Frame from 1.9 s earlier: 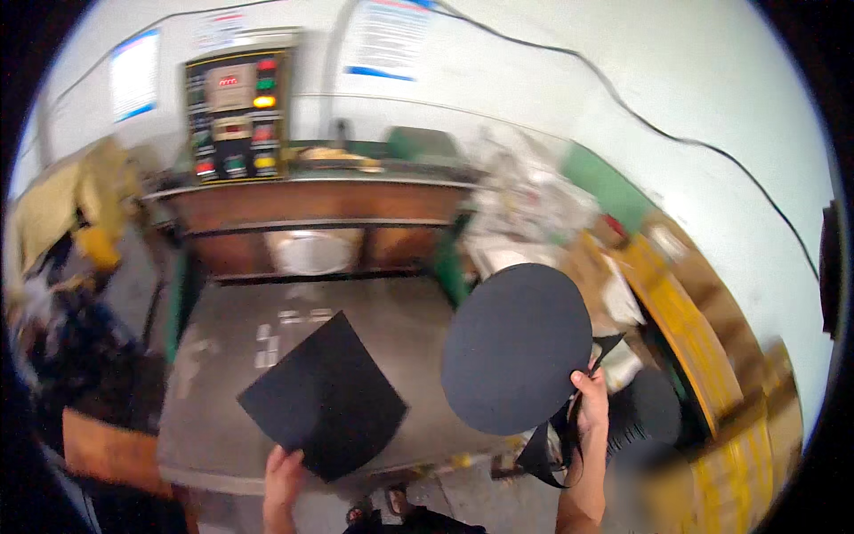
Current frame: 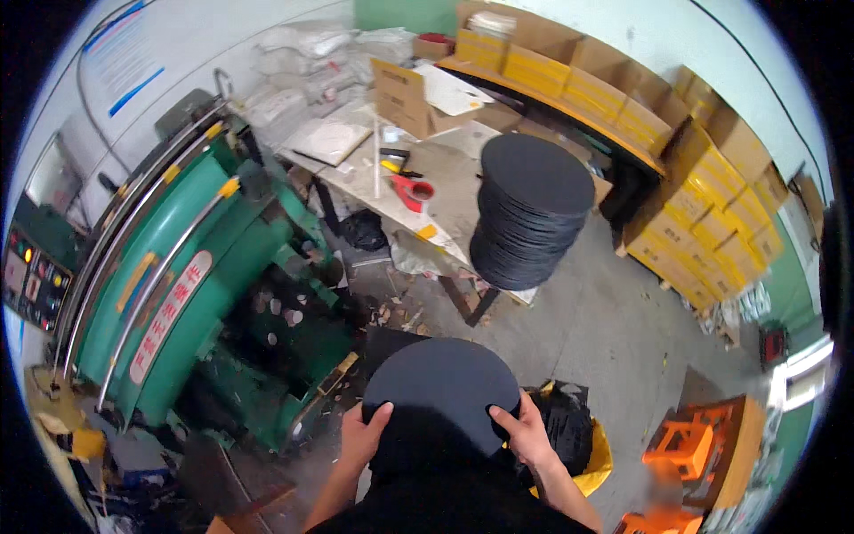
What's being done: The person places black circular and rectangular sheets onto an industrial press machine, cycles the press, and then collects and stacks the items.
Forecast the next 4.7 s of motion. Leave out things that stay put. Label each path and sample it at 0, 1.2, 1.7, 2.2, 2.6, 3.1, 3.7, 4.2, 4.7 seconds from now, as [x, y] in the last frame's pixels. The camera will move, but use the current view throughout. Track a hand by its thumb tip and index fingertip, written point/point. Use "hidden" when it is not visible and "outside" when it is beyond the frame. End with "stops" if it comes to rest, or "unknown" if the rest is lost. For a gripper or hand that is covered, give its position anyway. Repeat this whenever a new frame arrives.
black round sheet: [440, 398] [358, 277] [355, 250] [361, 260] [362, 259] [423, 332] [531, 147] [533, 171] hidden
black sheet: hidden [227, 347] [217, 342] [203, 339] [208, 348] [208, 334] stops
left hand: [385, 404]/[385, 405] [229, 380]/[221, 362] [248, 353]/[235, 355] [243, 330]/[225, 330] [245, 312]/[233, 308] [364, 340]/[364, 324] [484, 139]/[488, 136] [479, 152]/[476, 159] [317, 465]/[314, 460]
right hand: [493, 411]/[495, 389] [416, 287]/[412, 266] [403, 253]/[399, 241] [408, 268]/[416, 259] [419, 281]/[434, 265] [477, 346]/[474, 353] [575, 161]/[582, 160] [571, 184]/[583, 181] [536, 155]/[546, 141]

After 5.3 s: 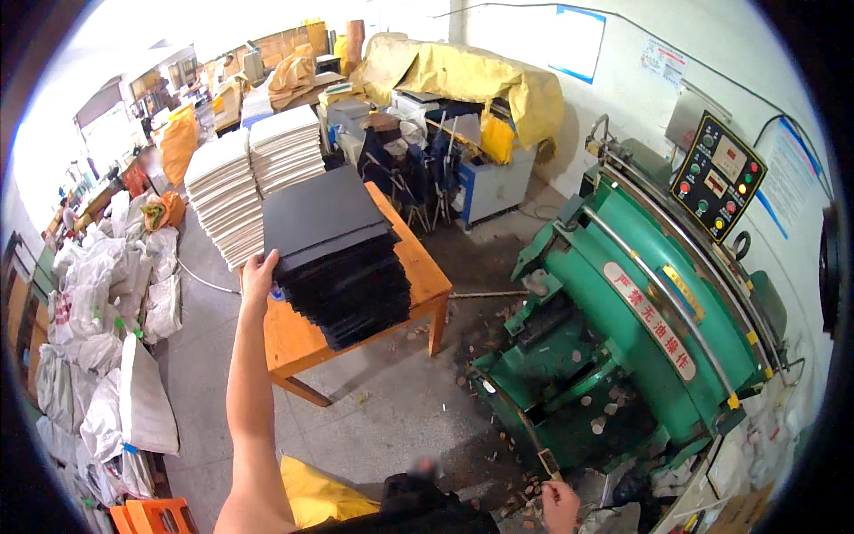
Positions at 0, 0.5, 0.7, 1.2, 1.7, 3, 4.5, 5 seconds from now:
black sheet: [630, 364] [630, 364] [630, 364] [630, 364] [604, 361] [669, 490] hidden hidden
black sheet: [322, 211] [313, 245] [304, 245] [514, 395] [541, 436] [617, 364] hidden hidden
left hand: [276, 251]/[272, 254] [263, 299]/[268, 294] [266, 295]/[266, 281] [451, 407]/[456, 387] [485, 447]/[483, 435] [635, 405]/[637, 390] unknown
right hand: [549, 489]/[551, 483] [532, 500]/[536, 494] [523, 498]/[527, 493] [662, 420]/[656, 414] [619, 380]/[616, 383] outside outside outside

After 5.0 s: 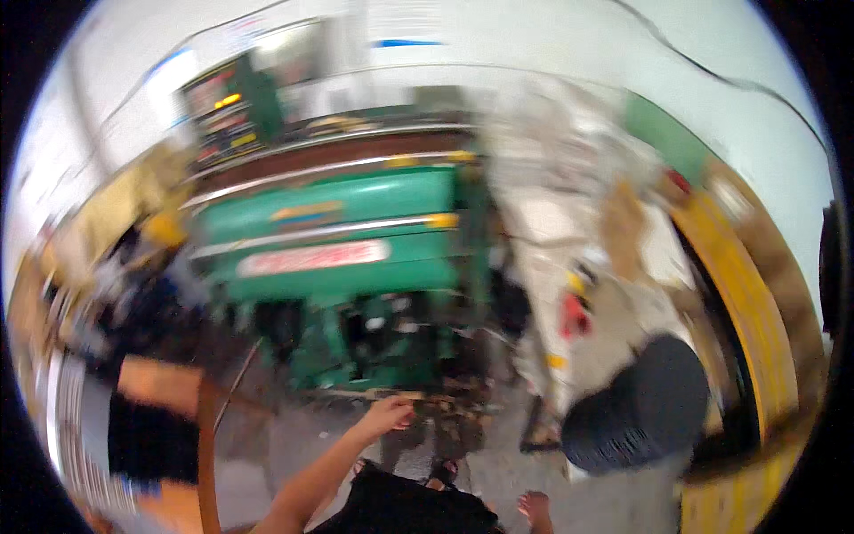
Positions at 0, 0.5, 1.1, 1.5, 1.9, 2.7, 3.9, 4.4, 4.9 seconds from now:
black sheet: hidden hidden hidden [288, 257] [349, 291] [454, 288] [471, 432] [662, 344] [671, 392]
black sheet: [88, 421] [103, 423] [105, 437] [224, 366] [291, 395] [335, 298] stops
black offcut frame: hidden hidden hidden hidden hidden hidden [485, 512] outside hidden
left hand: [410, 407]/[413, 406] [113, 476]/[112, 486] [107, 483]/[107, 479] [199, 411]/[199, 399] [268, 430]/[269, 417] [342, 333]/[345, 329] [421, 403]/[434, 398] [604, 338]/[611, 329] [648, 371]/[645, 366]
right hand: [516, 501]/[517, 500] [434, 438]/[439, 441] [386, 444]/[395, 439] [344, 291]/[345, 287] [386, 284]/[391, 288] [497, 322]/[499, 313] [506, 492]/[506, 481] outside outside

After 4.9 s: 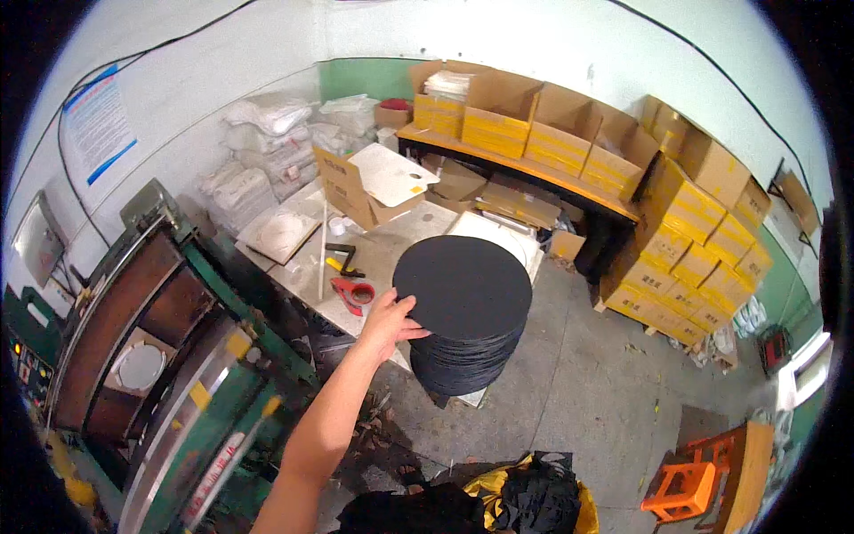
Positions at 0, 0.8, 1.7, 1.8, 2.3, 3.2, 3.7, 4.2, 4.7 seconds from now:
black sheet: [462, 287] [480, 262] stops
black sheet: [181, 442] [181, 442] [181, 442] [181, 442] [181, 442] [177, 439] [218, 349] [328, 357] [321, 434]
black sheet: hidden hidden hidden hidden hidden [226, 530] [179, 445] [176, 448] [167, 441]
black offcut frame: hidden hidden hidden hidden hidden hidden [224, 405] [289, 427] [377, 429]
left hand: [413, 296]/[414, 291] outside unknown
right hand: [504, 522]/[505, 523] [432, 440]/[433, 445] [372, 476]/[379, 478] [376, 471]/[384, 473] [200, 432]/[208, 427] [191, 420]/[196, 421] [236, 343]/[237, 337] [322, 376]/[337, 354] [352, 459]/[356, 451]

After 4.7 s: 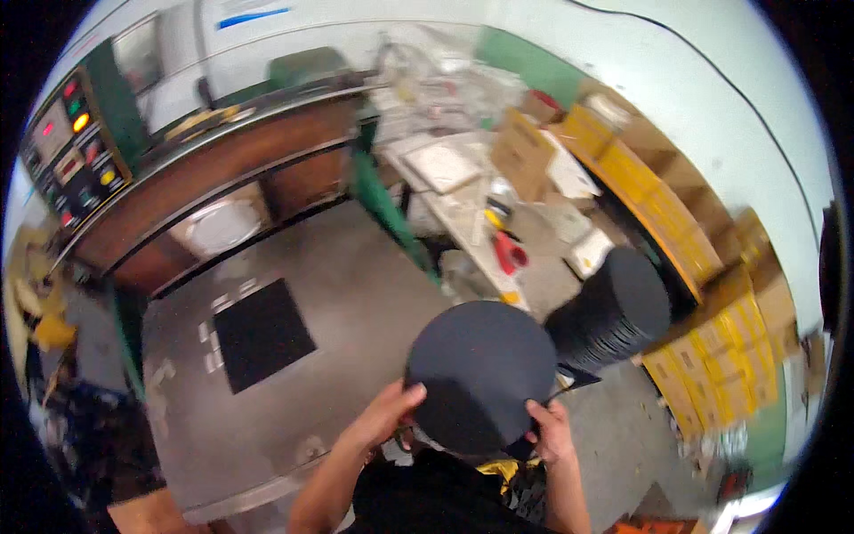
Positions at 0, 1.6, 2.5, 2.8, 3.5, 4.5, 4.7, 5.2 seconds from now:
black sheet: [480, 375] [640, 300] stops
black sheet: [263, 334] [263, 334] [263, 334] [263, 334] [253, 350] [474, 290] [487, 298] [461, 397]
black sheet: hidden hidden hidden hidden [340, 488] [256, 337] [260, 332] [251, 327]
black offcut frame: hidden hidden hidden hidden hidden [436, 348] [451, 366] [554, 421]
left hand: [420, 388]/[430, 380] [290, 527]/[296, 521] unknown
right hand: [534, 405]/[532, 399] [521, 408]/[518, 404] [412, 449]/[415, 446] [409, 470]/[409, 467] [287, 325]/[291, 324] [521, 316]/[517, 307] [533, 329]/[530, 313] [532, 412]/[529, 397]

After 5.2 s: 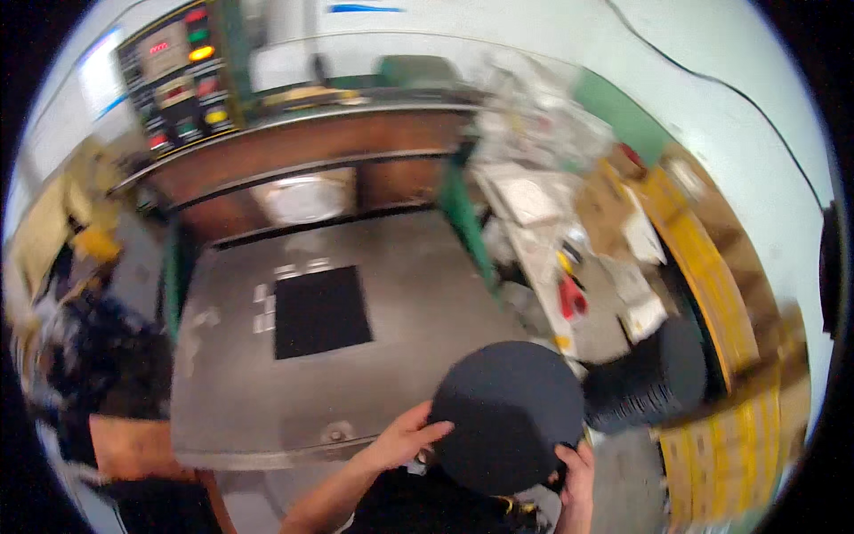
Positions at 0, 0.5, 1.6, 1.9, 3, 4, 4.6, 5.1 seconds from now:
black sheet: [507, 417] [623, 353] [678, 359] stops
black sheet: [320, 311] [320, 311] [320, 311] [320, 311] [320, 311] [341, 272] [526, 325] [528, 360]
black sheet: hidden hidden hidden hidden hidden [351, 391] [334, 309] [314, 315]
black offcut frame: [571, 466] [618, 513] hidden hidden hidden hidden hidden hidden
left hand: [442, 414]/[454, 400] [573, 358]/[575, 337] [616, 366]/[610, 366] [277, 501]/[272, 492] unknown
right hand: [562, 448]/[563, 434] outside/[611, 532] [551, 479]/[545, 479] [519, 445]/[516, 446] [414, 470]/[409, 465] [382, 276]/[377, 271] [564, 353]/[562, 342] [580, 394]/[576, 378]

